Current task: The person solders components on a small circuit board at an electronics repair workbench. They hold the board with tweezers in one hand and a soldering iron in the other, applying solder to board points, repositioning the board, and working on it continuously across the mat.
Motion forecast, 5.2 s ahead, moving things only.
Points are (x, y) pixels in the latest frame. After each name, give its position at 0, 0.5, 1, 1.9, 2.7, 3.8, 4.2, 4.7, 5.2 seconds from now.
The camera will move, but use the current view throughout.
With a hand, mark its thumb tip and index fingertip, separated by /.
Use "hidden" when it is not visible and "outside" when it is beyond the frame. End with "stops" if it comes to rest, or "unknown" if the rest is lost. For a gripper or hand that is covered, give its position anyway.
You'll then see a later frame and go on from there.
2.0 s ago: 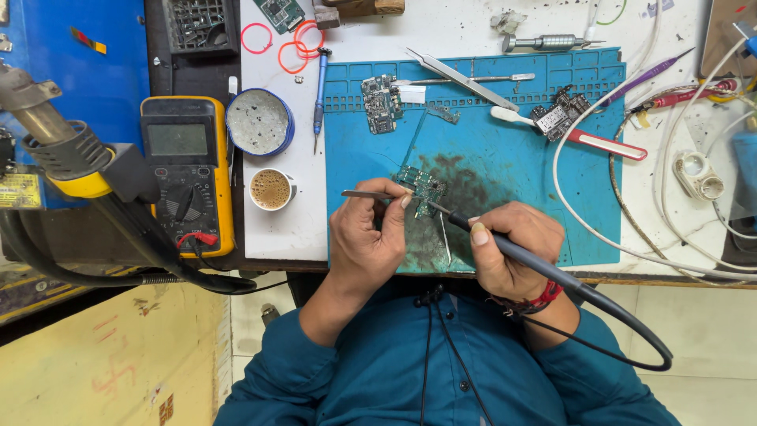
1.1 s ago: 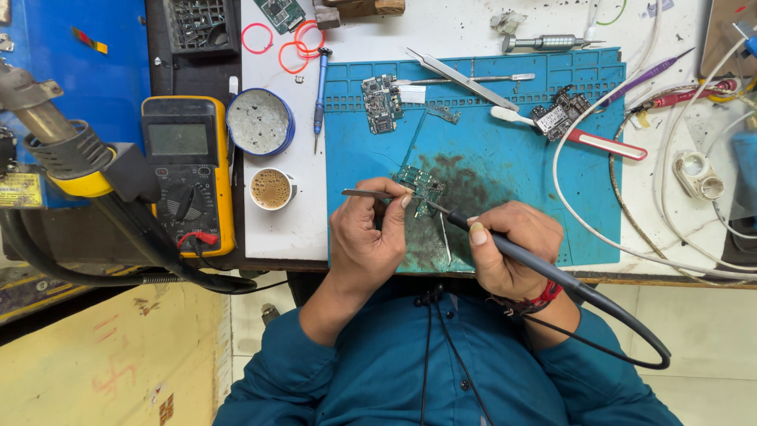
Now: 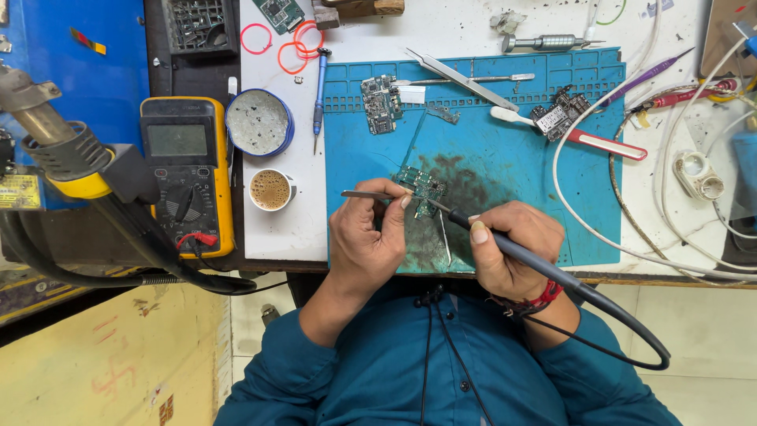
grey and black soldering iron: (511, 246) (512, 246) (515, 236) (466, 214) (512, 247) stops
right hand: (478, 220)/(483, 224) (476, 220)/(483, 225) (484, 211)/(489, 196) (437, 210)/(452, 176) (478, 225)/(486, 225) stops

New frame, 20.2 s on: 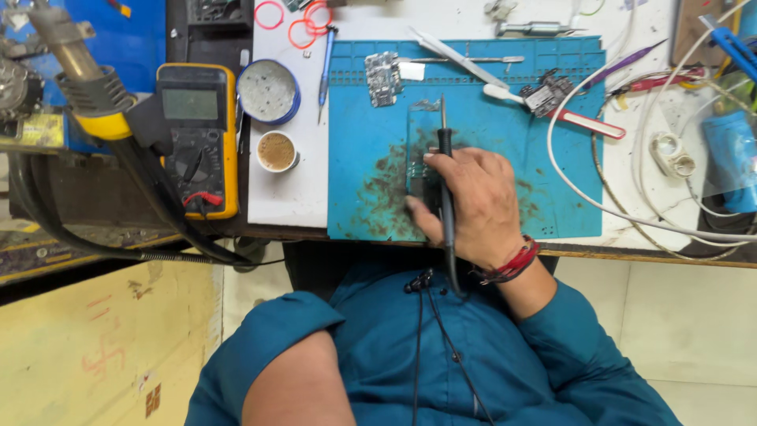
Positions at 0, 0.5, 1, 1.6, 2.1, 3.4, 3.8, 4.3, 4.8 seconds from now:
grey and black soldering iron: (447, 199) (446, 194) (456, 187) (493, 197) (531, 190) (517, 197) (510, 198) stops
slim dark metal tweezers: hidden hidden hidden (346, 221) (362, 149) (386, 155) stops
right hand: (416, 201)/(431, 156) (419, 196)/(431, 148) (424, 189)/(444, 146) (467, 181)/(486, 162) (509, 180)/(517, 163) (489, 178)/(494, 184) (482, 177)/(488, 185) (484, 174)/(489, 180) (479, 170)/(484, 178)

